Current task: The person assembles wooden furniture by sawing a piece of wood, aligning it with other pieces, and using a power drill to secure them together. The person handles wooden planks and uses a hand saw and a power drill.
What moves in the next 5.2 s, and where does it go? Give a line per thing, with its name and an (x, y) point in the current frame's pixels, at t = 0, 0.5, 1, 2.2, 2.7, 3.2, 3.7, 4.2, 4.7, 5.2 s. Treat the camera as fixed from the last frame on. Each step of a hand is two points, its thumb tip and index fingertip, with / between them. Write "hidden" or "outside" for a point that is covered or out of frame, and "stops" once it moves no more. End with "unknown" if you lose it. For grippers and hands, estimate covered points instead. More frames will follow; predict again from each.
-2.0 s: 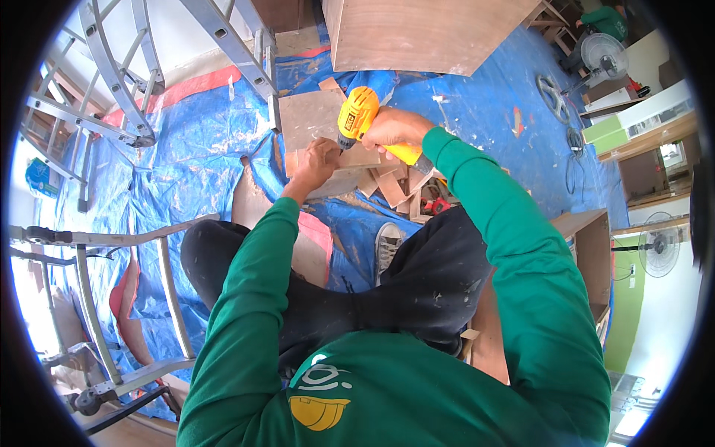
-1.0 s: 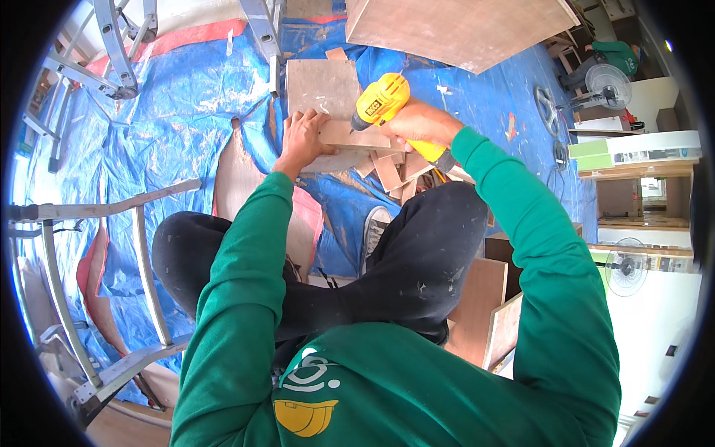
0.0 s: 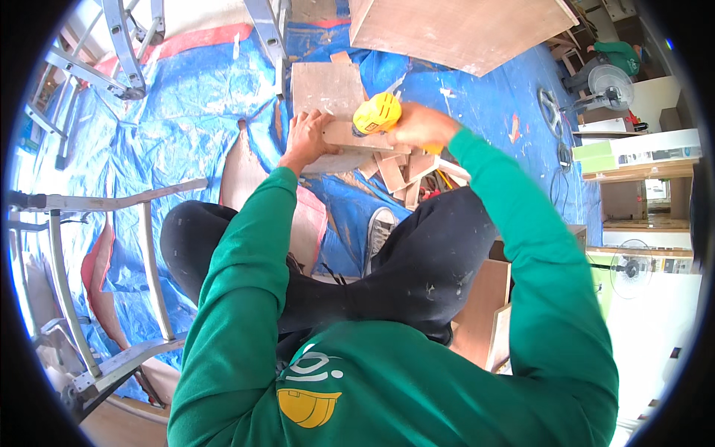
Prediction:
yellow-orange cordless drill: (384, 118) (538, 274) (436, 340) (417, 264) (427, 286) stops
stack of plywood strips: (355, 136) (365, 134) (379, 102) (358, 46) (348, 90) (362, 76) (398, 97) (380, 95) (391, 101) (403, 94)
left hand: (338, 151)/(332, 118) (320, 141)/(318, 109) (327, 85)/(334, 104) (280, 33)/(307, 43) (302, 86)/(291, 66) (313, 80)/(300, 61) (335, 107)/(322, 75) (314, 83)/(318, 82) (322, 72)/(332, 77) (331, 80)/(333, 82)
right hand: (394, 137)/(388, 127) (508, 263)/(515, 252) (425, 344)/(434, 340) (398, 271)/(410, 270) (420, 310)/(433, 304) (421, 334)/(428, 330) (419, 333)/(429, 328) (422, 330)/(425, 330) (419, 330)/(422, 331) (419, 339)/(418, 338)

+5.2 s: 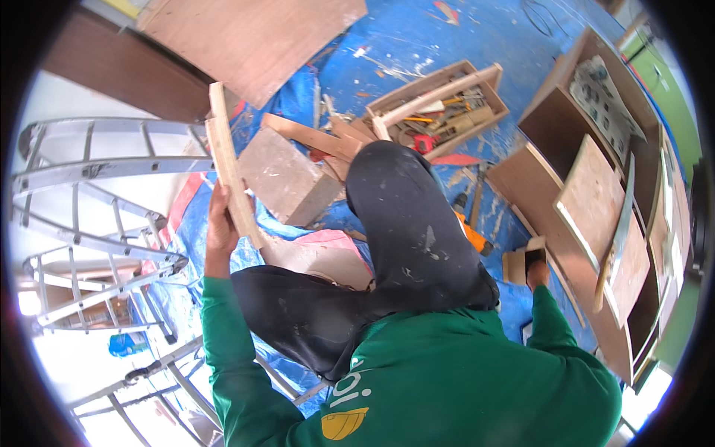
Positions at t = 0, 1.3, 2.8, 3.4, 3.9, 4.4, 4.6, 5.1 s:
stack of plywood strips: (228, 170) (228, 173) (224, 180) (227, 185) (237, 194) stops
black screw: hidden (218, 176) (211, 192) (217, 195) (228, 194) (234, 194) (238, 194) (242, 193)
left hand: (221, 187)/(235, 176) (212, 184)/(235, 167) (211, 197)/(231, 171) (214, 200)/(236, 177) (218, 198)/(224, 178) (230, 196)/(230, 181) stops
right hand: (530, 266)/(530, 265) (223, 170)/(219, 167) (222, 184)/(211, 160) (226, 187)/(220, 164) (235, 185)/(229, 164) (235, 189)/(231, 170) (239, 188)/(234, 172) (243, 187)/(244, 183)

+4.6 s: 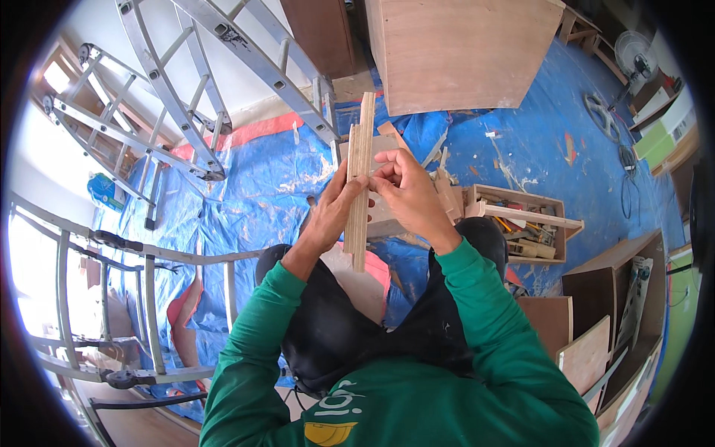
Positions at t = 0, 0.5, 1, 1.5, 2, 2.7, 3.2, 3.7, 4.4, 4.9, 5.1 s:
stack of plywood strips: (357, 183) (367, 185) (366, 188) (371, 198) (367, 204) (367, 202) (364, 193) (405, 212) (408, 243) (313, 207) (318, 204)
black screw: (366, 182) (373, 185) (365, 191) (367, 192) (364, 195) (366, 195) hidden hidden (403, 151) hidden hidden
left hand: (361, 177)/(361, 160) (365, 182)/(373, 170) (353, 179)/(375, 179) (351, 183)/(367, 172) (351, 188)/(367, 177) (347, 181)/(366, 168) (361, 183)/(364, 160) (407, 230)/(390, 192) (405, 240)/(397, 212) (259, 161)/(281, 154) (272, 157)/(295, 152)
right hand: (373, 179)/(376, 162) (380, 182)/(381, 179) (376, 194)/(374, 189) (378, 197)/(377, 193) (373, 201)/(371, 198) (373, 202)/(373, 197) (392, 180)/(392, 174) (418, 137)/(408, 140) (420, 144)/(413, 155) (529, 351)/(523, 357) (510, 391)/(509, 393)

